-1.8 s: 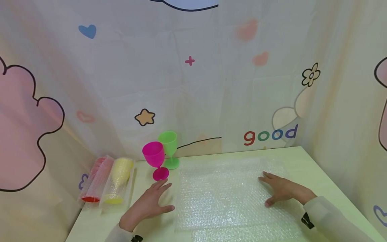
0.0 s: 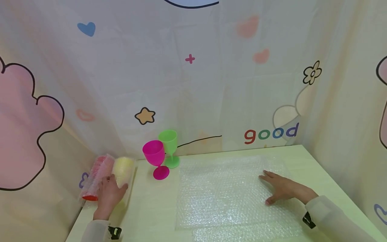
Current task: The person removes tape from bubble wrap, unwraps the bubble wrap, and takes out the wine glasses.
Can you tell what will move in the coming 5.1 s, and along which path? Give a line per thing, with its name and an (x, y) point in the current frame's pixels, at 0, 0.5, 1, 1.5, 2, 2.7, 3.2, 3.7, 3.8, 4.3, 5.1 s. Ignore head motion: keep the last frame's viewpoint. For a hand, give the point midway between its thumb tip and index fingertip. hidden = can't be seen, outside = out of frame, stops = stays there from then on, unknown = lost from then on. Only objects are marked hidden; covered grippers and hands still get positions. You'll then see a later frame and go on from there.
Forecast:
yellow plastic wine glass: (121, 175) (122, 174) (120, 169) (119, 159) (131, 153) (168, 152) (198, 165) (211, 176) (212, 177) (213, 181) (216, 183)
clear bubble wrap sheet: (123, 179) (125, 178) (122, 175) (119, 165) (132, 159) (168, 159) (198, 171) (211, 182) (211, 183) (213, 186) (217, 188)
left hand: (127, 176) (126, 174) (121, 166) (120, 162) (132, 158) (164, 156) (192, 165) (204, 170) (205, 171) (207, 173) (214, 175)

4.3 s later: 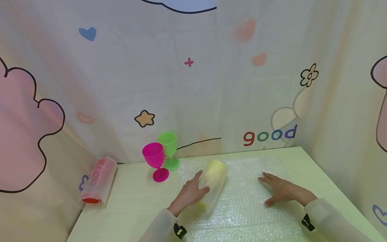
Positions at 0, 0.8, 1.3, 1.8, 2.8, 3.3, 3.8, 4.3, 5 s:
yellow plastic wine glass: (212, 182) (215, 184) (216, 183) (219, 184) (222, 184) stops
clear bubble wrap sheet: (212, 186) (216, 188) (216, 187) (220, 188) (225, 190) (225, 190) (225, 190) (230, 191) (233, 190)
left hand: (206, 174) (213, 177) (213, 176) (216, 177) (221, 178) (219, 179) (214, 179) (226, 176) (226, 179)

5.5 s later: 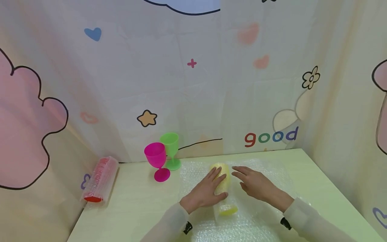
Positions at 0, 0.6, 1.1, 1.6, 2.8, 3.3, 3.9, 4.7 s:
right hand: (236, 176) (238, 186) (240, 186) (240, 188) (237, 190) stops

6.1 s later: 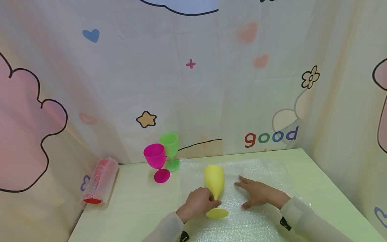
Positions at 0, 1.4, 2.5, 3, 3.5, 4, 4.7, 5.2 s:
yellow plastic wine glass: (215, 188) (198, 166) (163, 172) (163, 174) (162, 175) (160, 173) stops
magenta plastic wine glass: (156, 161) (156, 161) (156, 161) (156, 161) (156, 161) (149, 150) stops
left hand: (217, 200) (201, 178) (170, 178) (169, 180) (169, 180) (167, 178) (165, 177) (159, 180)

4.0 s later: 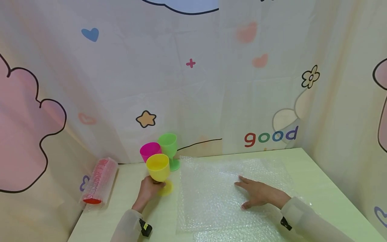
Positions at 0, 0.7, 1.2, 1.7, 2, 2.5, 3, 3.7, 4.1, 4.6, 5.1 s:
red plastic wine glass: (99, 181) (99, 181) (99, 181) (99, 181) (99, 181) (99, 181) (101, 178) (103, 179) (105, 177) (105, 171) (105, 162)
clear bubble wrap sheet: (100, 182) (100, 182) (100, 182) (100, 182) (100, 182) (100, 182) (105, 179) (107, 180) (107, 180) (107, 175) (107, 166)
left hand: (167, 178) (165, 177) (159, 180) (134, 172) (123, 173) (114, 176) (109, 182) (114, 182) (112, 180) (108, 176) (106, 171)

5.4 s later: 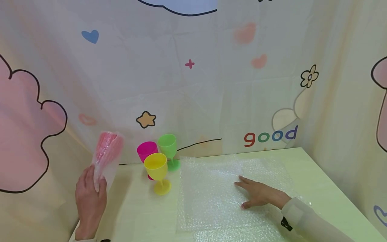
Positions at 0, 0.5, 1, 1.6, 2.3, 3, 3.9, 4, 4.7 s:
red plastic wine glass: (106, 157) (120, 146) (149, 145) (187, 154) (203, 171) (204, 179) (208, 184) (209, 184) (215, 188)
clear bubble wrap sheet: (107, 161) (122, 150) (150, 148) (188, 156) (205, 174) (205, 182) (208, 187) (210, 187) (217, 193)
left hand: (106, 169) (119, 163) (144, 161) (179, 166) (198, 172) (199, 177) (205, 181) (207, 183) (215, 187)

